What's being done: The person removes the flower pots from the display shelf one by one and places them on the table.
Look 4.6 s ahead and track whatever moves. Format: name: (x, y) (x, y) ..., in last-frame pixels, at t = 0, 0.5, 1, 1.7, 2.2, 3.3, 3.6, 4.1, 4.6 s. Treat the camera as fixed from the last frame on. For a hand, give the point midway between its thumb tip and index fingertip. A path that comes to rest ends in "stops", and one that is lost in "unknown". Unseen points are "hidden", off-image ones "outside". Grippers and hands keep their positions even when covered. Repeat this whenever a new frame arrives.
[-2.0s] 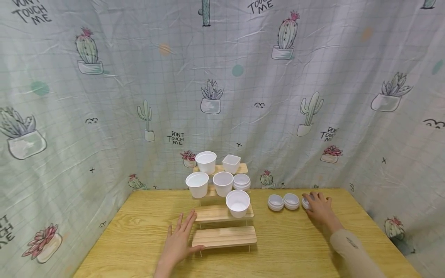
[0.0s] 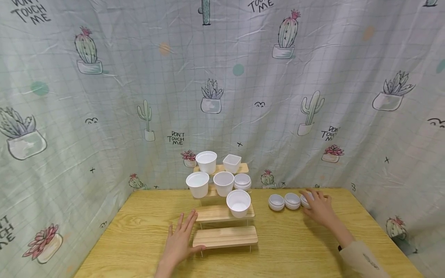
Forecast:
right hand: (300, 201) (278, 204) (255, 209) (236, 209) (229, 207) (227, 203) (226, 203) (229, 206) (233, 210)

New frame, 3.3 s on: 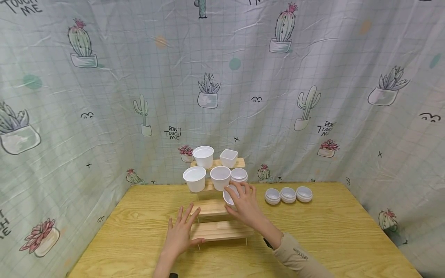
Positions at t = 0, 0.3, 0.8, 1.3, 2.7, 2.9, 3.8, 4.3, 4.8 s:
wide round white pot: (234, 197) (233, 197) (236, 198) (239, 201) (259, 209) (262, 209) (274, 209) stops
right hand: (223, 198) (223, 198) (225, 200) (230, 204) (249, 211) (252, 211) (265, 211) stops

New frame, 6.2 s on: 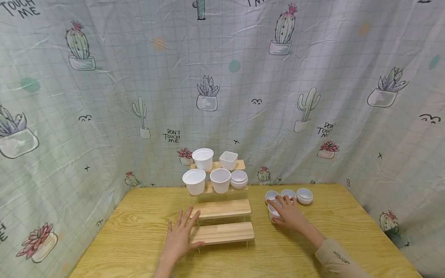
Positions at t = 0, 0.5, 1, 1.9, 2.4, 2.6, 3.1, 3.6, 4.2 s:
left hand: (201, 228) (209, 229) (212, 229) stops
right hand: (268, 211) (268, 211) (265, 207) (251, 196) (242, 189) (239, 186) (235, 182) (233, 182) (231, 181)

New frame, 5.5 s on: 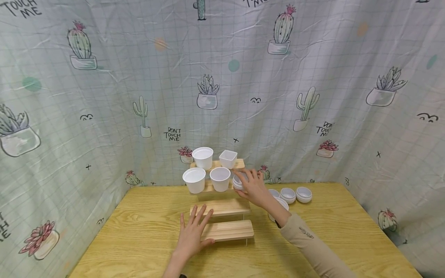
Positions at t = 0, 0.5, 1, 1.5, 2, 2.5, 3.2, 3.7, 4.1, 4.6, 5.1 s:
small squat white ribbed pot: (241, 181) (244, 185) (249, 193) (256, 199) (268, 206) (282, 209) (295, 210) stops
right hand: (233, 182) (237, 186) (243, 193) (249, 199) (260, 206) (272, 209) (288, 209) stops

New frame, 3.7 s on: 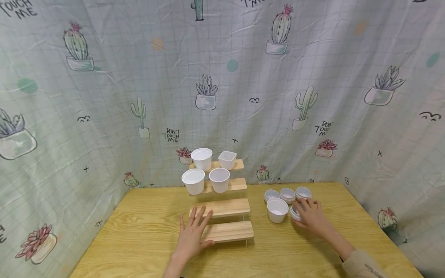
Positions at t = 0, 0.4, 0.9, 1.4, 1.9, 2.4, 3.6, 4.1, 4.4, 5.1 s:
right hand: (292, 212) (291, 211) (290, 210) (289, 211) (288, 212) (289, 211) (252, 189) (231, 185) (223, 184) (212, 180)

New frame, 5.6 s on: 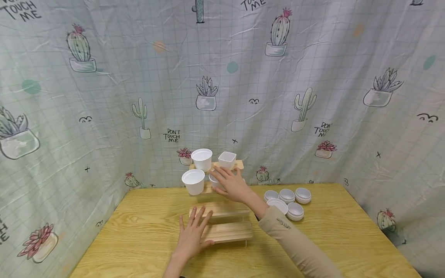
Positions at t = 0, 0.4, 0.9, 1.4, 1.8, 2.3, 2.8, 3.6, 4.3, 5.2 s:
tapered round white pot: (218, 181) (218, 180) (219, 181) (220, 181) (221, 182) (224, 184) (228, 186) (238, 194) (256, 203) (281, 214)
right hand: (210, 181) (209, 181) (210, 183) (211, 185) (212, 186) (214, 188) (219, 190) (228, 198) (245, 207) (271, 217)

